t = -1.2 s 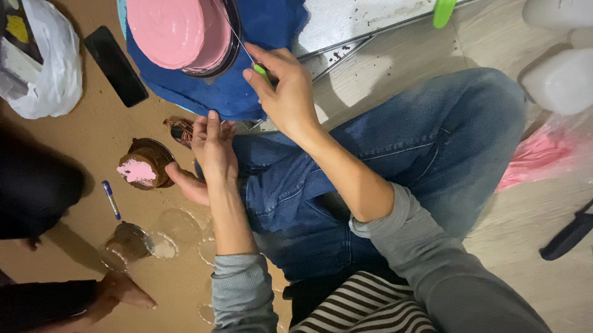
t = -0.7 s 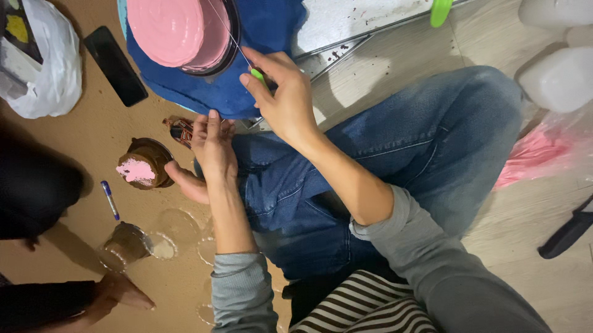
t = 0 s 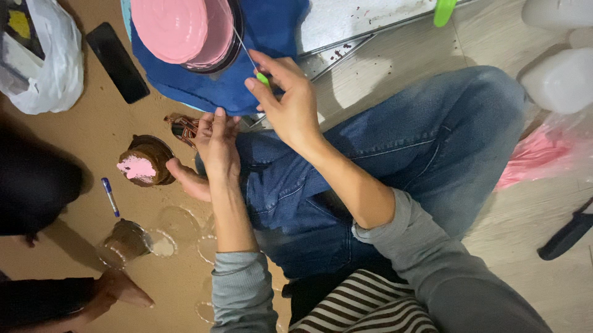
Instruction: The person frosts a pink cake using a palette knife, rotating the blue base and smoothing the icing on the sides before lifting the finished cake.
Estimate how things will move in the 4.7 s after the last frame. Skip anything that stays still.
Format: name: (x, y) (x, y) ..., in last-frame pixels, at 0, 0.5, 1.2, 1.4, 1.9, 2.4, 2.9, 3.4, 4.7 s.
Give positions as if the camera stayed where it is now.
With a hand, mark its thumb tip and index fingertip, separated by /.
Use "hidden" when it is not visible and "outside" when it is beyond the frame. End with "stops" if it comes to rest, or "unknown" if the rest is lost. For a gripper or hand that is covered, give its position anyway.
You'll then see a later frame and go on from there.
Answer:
pink frosted cake on black base: (183, 26) (183, 27) (183, 31) (184, 29) (184, 27) (184, 29) (197, 45) (197, 45) (232, 25)
green-handled palette knife: (248, 56) (269, 54) (258, 50) (255, 47) (251, 55) (248, 58) (318, 24) (324, 53) hidden
left hand: (219, 111)/(217, 113) (240, 111)/(244, 113) (231, 109)/(233, 122) (226, 110)/(230, 117) (205, 114)/(206, 114) (221, 114)/(217, 117) (228, 131)/(216, 122) (200, 83)/(196, 69) (209, 71)/(209, 33)
right hand: (249, 81)/(250, 52) (265, 76)/(272, 46) (261, 68)/(255, 37) (261, 68)/(255, 38) (257, 82)/(253, 51) (255, 85)/(251, 55) (339, 47)/(324, 11) outside (300, 5)/(291, 6)

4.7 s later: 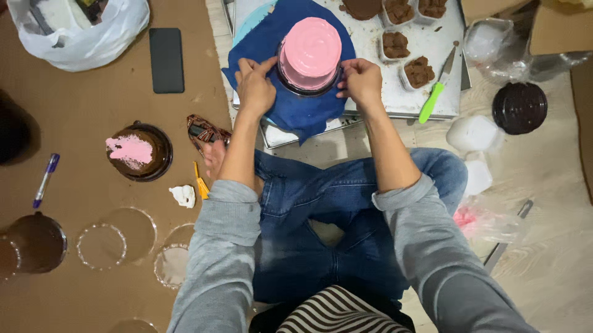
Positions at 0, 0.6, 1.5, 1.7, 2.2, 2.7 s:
pink frosted cake on black base: (309, 55) (332, 57) (348, 70) (350, 77) (354, 106) (380, 109)
left hand: (261, 81)/(276, 57) (291, 79)/(300, 60) (275, 89)/(275, 75) (318, 122)/(328, 124) (304, 107)/(335, 101) (308, 113)/(357, 95)
right hand: (348, 67)/(341, 66) (365, 71)/(358, 70) (380, 78)/(369, 72) (380, 87)/(368, 80) (382, 116)/(370, 109) (407, 124)/(390, 112)

